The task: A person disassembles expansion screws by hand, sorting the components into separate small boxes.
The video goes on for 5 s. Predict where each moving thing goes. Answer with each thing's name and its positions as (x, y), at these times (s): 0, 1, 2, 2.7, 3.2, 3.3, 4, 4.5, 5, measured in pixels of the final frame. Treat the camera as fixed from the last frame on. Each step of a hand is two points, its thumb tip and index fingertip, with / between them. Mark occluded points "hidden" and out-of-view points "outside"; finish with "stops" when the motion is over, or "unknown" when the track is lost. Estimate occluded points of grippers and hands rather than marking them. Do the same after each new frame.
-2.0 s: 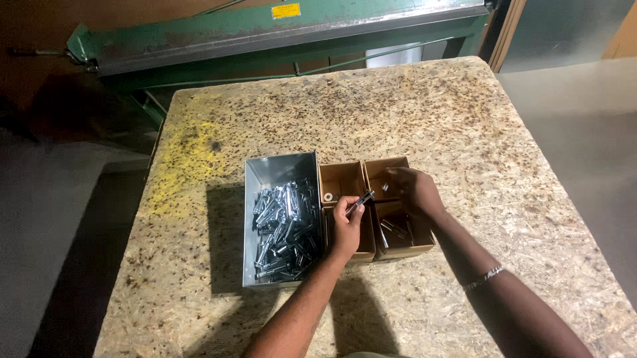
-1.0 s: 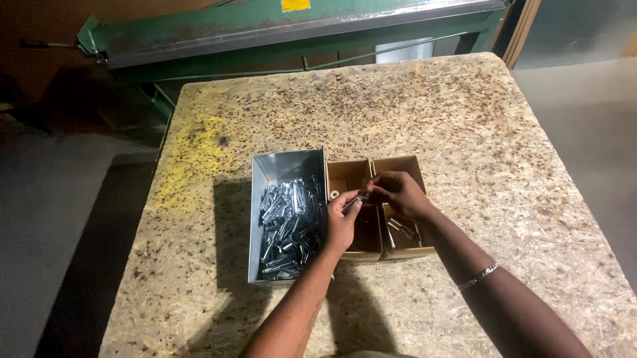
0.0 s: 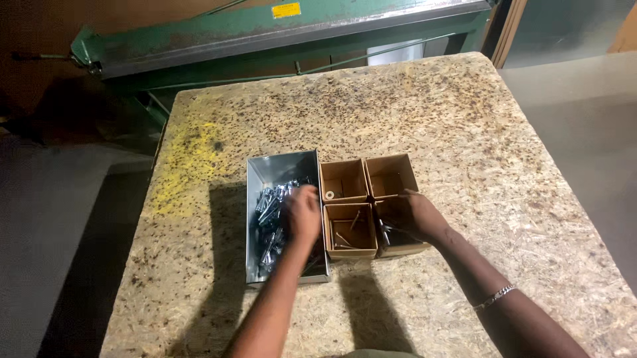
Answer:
steel expansion screw: hidden (348, 202) (361, 209) (363, 204) (361, 203) (362, 203) (361, 200) stops
left hand: (314, 199)/(319, 192) (341, 209)/(341, 193) (363, 211)/(367, 202) (361, 209)/(368, 198) (361, 209)/(366, 198) (363, 208)/(367, 199) (365, 203)/(367, 195) (364, 201)/(365, 191) (368, 199)/(364, 192)
right hand: (386, 223)/(383, 212) (366, 202)/(369, 196) (370, 198)/(371, 202) (375, 190)/(375, 193) (373, 190)/(374, 195) (372, 194)/(373, 196) (372, 191)/(371, 179) (371, 186)/(371, 185) (377, 173)/(379, 168)

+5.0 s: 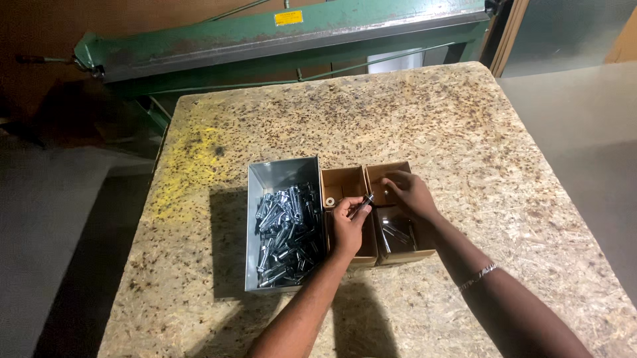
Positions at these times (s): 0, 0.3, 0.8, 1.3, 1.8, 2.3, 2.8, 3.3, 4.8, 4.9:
steel expansion screw: (362, 205) (354, 206) (347, 206) (360, 217) hidden hidden hidden hidden hidden hidden
steel expansion screw: hidden hidden hidden hidden hidden hidden (303, 189) (368, 216) (365, 207) (366, 207)
left hand: (370, 206)/(365, 199) (360, 207)/(359, 198) (351, 210)/(352, 201) (351, 218)/(359, 218) (352, 223)/(360, 215) (293, 191)/(287, 194) (307, 192)/(303, 186) (368, 221)/(373, 205) (359, 213)/(359, 207) (359, 213)/(360, 207)
right hand: (379, 181)/(380, 175) (363, 193)/(362, 190) (349, 198)/(348, 197) (406, 178)/(405, 177) (388, 222)/(386, 209) (398, 217)/(397, 204) (389, 212)/(393, 208) (381, 208)/(379, 211) (374, 200)/(374, 202) (374, 200)/(376, 201)

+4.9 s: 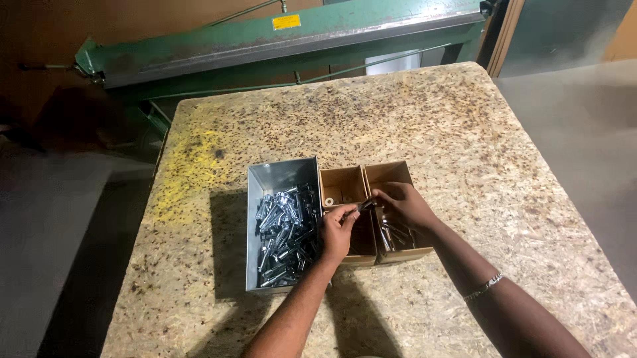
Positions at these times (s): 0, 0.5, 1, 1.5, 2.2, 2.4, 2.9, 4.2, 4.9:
steel expansion screw: (364, 206) (362, 205) (362, 206) (360, 204) (343, 204) (345, 200) (363, 211) hidden hidden
steel expansion screw: hidden hidden hidden hidden hidden hidden hidden (285, 192) (359, 215)
left hand: (357, 212)/(358, 206) (353, 212)/(357, 206) (356, 213)/(357, 207) (354, 211)/(354, 206) (340, 213)/(340, 207) (341, 211)/(342, 204) (350, 223)/(356, 203) (289, 195)/(284, 188) (360, 219)/(360, 195)
right hand: (372, 198)/(374, 199) (371, 194)/(369, 192) (369, 197)/(371, 199) (381, 193)/(382, 175) (360, 192)/(358, 178) (355, 190)/(351, 182) (390, 185)/(387, 180) (381, 227)/(377, 213) (368, 205)/(366, 209)

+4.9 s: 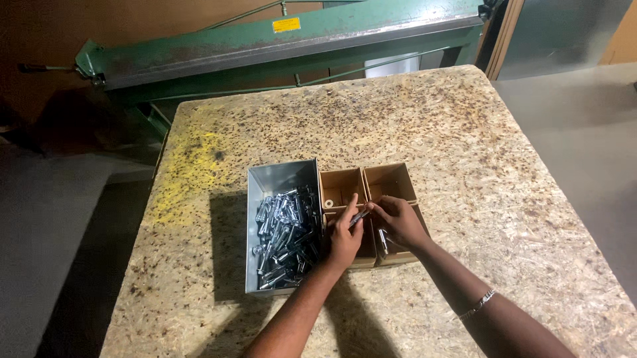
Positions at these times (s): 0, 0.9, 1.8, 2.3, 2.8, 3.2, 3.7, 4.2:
steel expansion screw: (358, 217) (362, 209) (361, 211) (362, 210) (355, 210) (344, 206) (357, 209) hidden
left hand: (359, 220)/(359, 197) (354, 213)/(357, 213) (357, 214)/(359, 215) (358, 212)/(360, 213) (350, 214)/(353, 215) (340, 214)/(344, 215) (350, 215)/(353, 203) (346, 226)/(352, 219)
right hand: (368, 206)/(365, 211) (373, 203)/(373, 204) (373, 204)/(375, 208) (373, 204)/(373, 206) (375, 195)/(373, 187) (363, 194)/(364, 186) (364, 198)/(364, 195) (395, 210)/(394, 205)

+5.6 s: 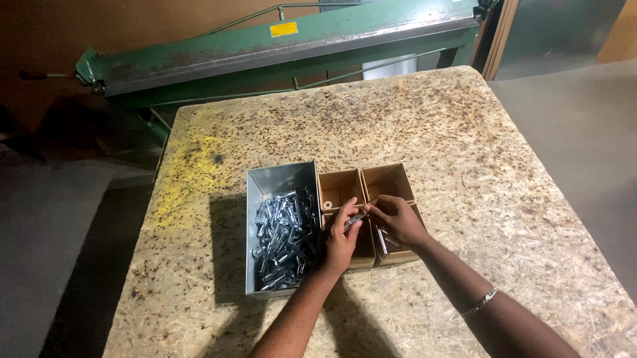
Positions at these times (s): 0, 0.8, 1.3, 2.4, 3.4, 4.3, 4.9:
steel expansion screw: (355, 219) (361, 212) (362, 211) (368, 201) (338, 216) hidden hidden
left hand: (359, 220)/(356, 200) (357, 217)/(357, 225) (359, 216)/(359, 224) (363, 206)/(361, 221) (334, 221)/(341, 228) (330, 217)/(332, 214) (304, 209)/(300, 200)
right hand: (366, 207)/(365, 211) (366, 202)/(364, 204) (370, 201)/(369, 204) (373, 196)/(369, 187) (342, 183)/(346, 180) (387, 218)/(388, 211) (386, 226)/(382, 216)

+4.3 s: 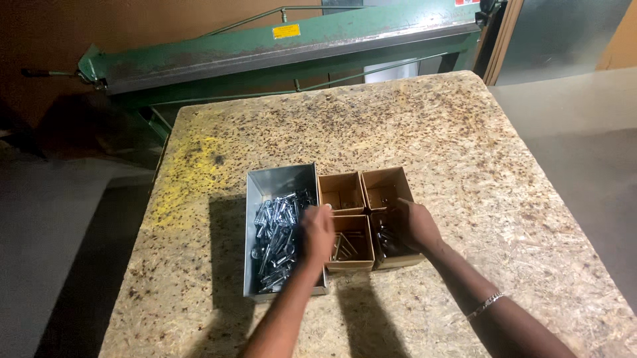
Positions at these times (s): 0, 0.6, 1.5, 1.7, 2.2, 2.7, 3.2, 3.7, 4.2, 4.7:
steel expansion screw: hidden (282, 200) (361, 221) stops
left hand: (329, 219)/(332, 216) (303, 211)/(299, 202) (363, 223)/(365, 219) (362, 222)/(362, 219) (360, 220)/(362, 218) (360, 220)/(360, 218) (360, 217)/(363, 222) (360, 218)/(362, 224) (362, 218)/(361, 225) (360, 218)/(357, 222)
right hand: (387, 221)/(387, 214) (386, 229)/(382, 219) (372, 210)/(374, 219) (372, 217)/(372, 214) (372, 214)/(371, 214) (369, 210)/(370, 214) (371, 212)/(368, 207) (367, 212)/(365, 203) (372, 211)/(370, 197) (366, 210)/(365, 200)

